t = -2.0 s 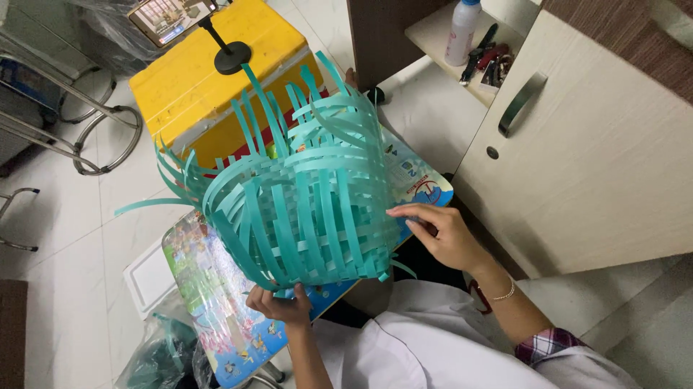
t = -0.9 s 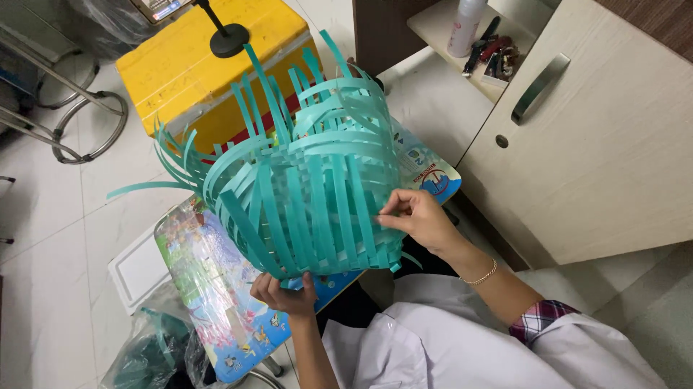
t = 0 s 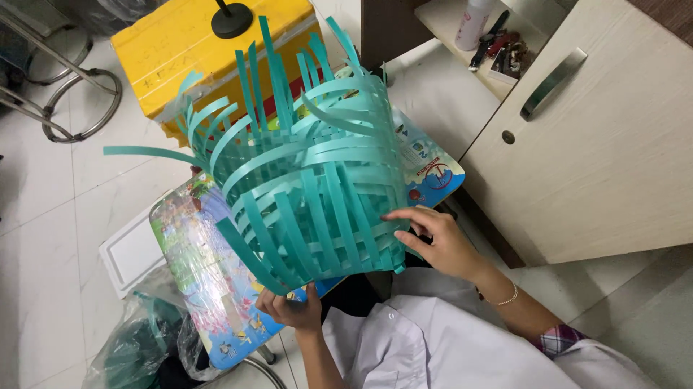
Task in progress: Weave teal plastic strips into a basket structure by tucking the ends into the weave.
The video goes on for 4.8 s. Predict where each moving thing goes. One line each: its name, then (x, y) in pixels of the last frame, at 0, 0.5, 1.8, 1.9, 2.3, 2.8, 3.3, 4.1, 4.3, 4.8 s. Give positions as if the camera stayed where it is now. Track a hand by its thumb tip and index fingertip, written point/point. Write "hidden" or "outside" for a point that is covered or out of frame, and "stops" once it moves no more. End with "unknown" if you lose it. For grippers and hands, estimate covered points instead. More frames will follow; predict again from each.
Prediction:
left hand: (311, 284)/(288, 289) (310, 285)/(286, 289) (311, 286)/(289, 287) (310, 286)/(289, 287) (309, 286)/(288, 288) (310, 285)/(287, 288) (310, 285)/(288, 288) (311, 279)/(285, 278) (311, 276)/(276, 280) (283, 276)/(276, 271)
right hand: (396, 235)/(386, 219) (409, 217)/(397, 210) (374, 234)/(380, 229) (374, 234)/(379, 227) (379, 229)/(377, 220) (380, 220)/(373, 200) (372, 210)/(354, 201) (371, 231)/(361, 219) (366, 235)/(357, 213) (363, 234)/(355, 203)

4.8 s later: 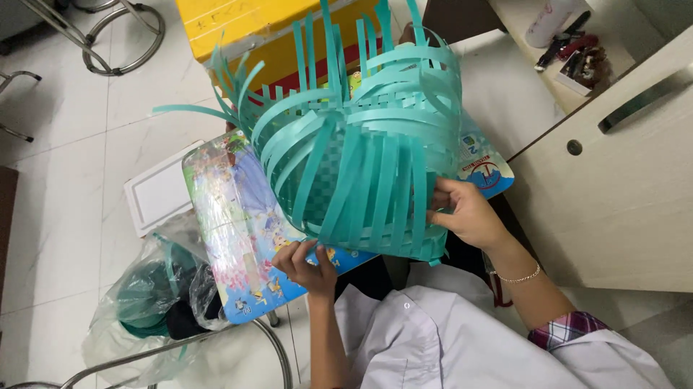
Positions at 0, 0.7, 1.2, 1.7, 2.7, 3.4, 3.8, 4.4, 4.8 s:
left hand: (321, 247)/(313, 241) (319, 232)/(319, 218) (313, 249)/(311, 235) (316, 250)/(312, 239) (313, 249)/(314, 238) (316, 248)/(315, 239) stops
right hand: (413, 220)/(409, 187) (411, 230)/(408, 197) (436, 207)/(423, 201) (432, 214)/(426, 214) (415, 204)/(406, 192) (412, 217)/(416, 200) (421, 213)/(421, 198) (446, 223)/(449, 204) (465, 229)/(468, 221)

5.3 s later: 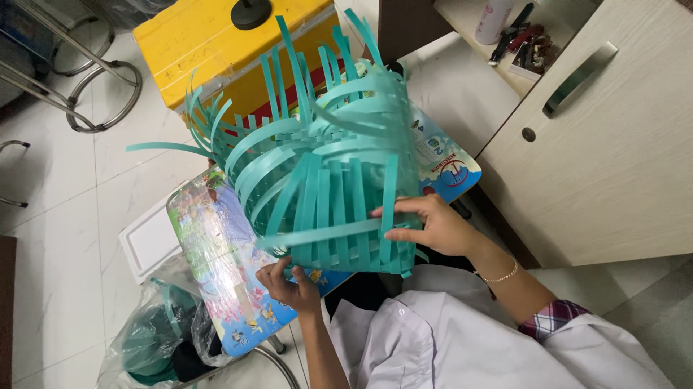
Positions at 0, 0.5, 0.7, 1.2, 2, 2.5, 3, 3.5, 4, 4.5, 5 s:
right hand: (386, 239)/(376, 218) (391, 234)/(385, 228) (391, 232)/(387, 210) (377, 230)/(382, 182) (363, 234)/(371, 207) (384, 218)/(392, 220) (375, 220)/(380, 217) (362, 238)/(378, 228) (383, 256)/(395, 254) (372, 240)/(374, 243) (366, 239)/(377, 238)

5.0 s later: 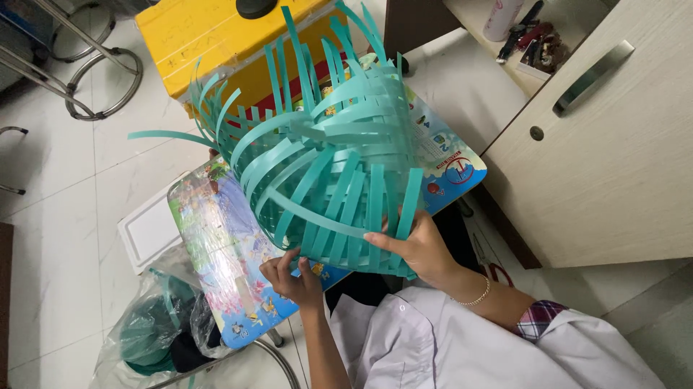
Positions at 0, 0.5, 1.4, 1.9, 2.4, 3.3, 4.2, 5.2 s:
right hand: (372, 235)/(383, 235) (385, 215)/(405, 219) (384, 192)/(401, 206) (395, 190)/(397, 198) (378, 201)/(372, 186) (351, 238)/(387, 180) (392, 200)/(393, 180) (352, 237)/(374, 214)

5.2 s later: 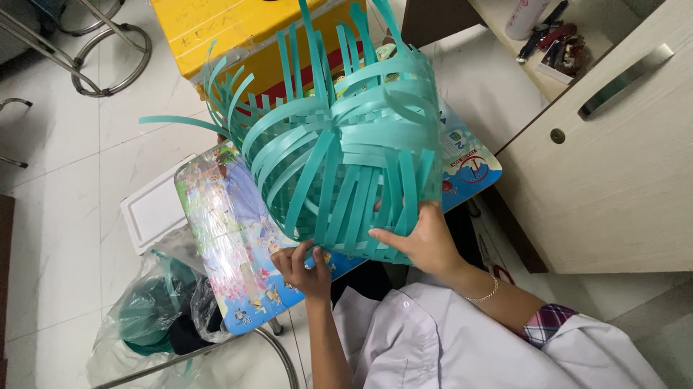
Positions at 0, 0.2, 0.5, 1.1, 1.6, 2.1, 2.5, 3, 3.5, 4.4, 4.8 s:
teal woven plastic basket: (342, 147) (339, 147) (335, 148) (330, 152) (333, 151) (333, 150) (334, 149) (335, 148) (337, 149) (329, 153) (330, 153)
right hand: (369, 231)/(393, 209) (373, 244)/(393, 218) (377, 251)/(387, 249) (393, 269)/(391, 278) (372, 251)/(376, 235) (373, 235)/(384, 224) (367, 238)/(400, 223) (368, 194)/(396, 211) (375, 188)/(397, 206) (361, 252)/(372, 195) (361, 259)/(369, 202)

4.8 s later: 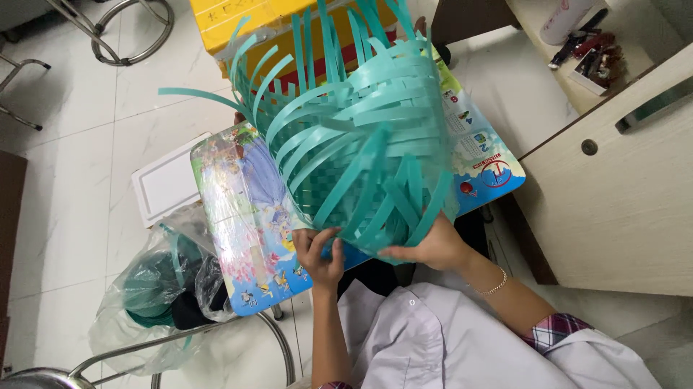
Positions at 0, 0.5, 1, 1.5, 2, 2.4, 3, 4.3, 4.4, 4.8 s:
left hand: (337, 238)/(340, 230) (338, 231)/(338, 223) (363, 223)/(352, 230) (358, 227)/(351, 236) (349, 239)/(346, 237) (351, 247)/(352, 247) (348, 221)/(358, 227) (326, 208)/(315, 188) (333, 206)/(334, 189) (329, 206)/(328, 206)
right hand: (382, 253)/(393, 196) (380, 225)/(406, 172) (382, 230)/(398, 189) (377, 225)/(387, 179) (378, 219)/(390, 181) (378, 216)/(397, 179) (372, 223)/(388, 213) (433, 221)/(434, 207) (433, 223)/(433, 206) (427, 263)/(449, 202)

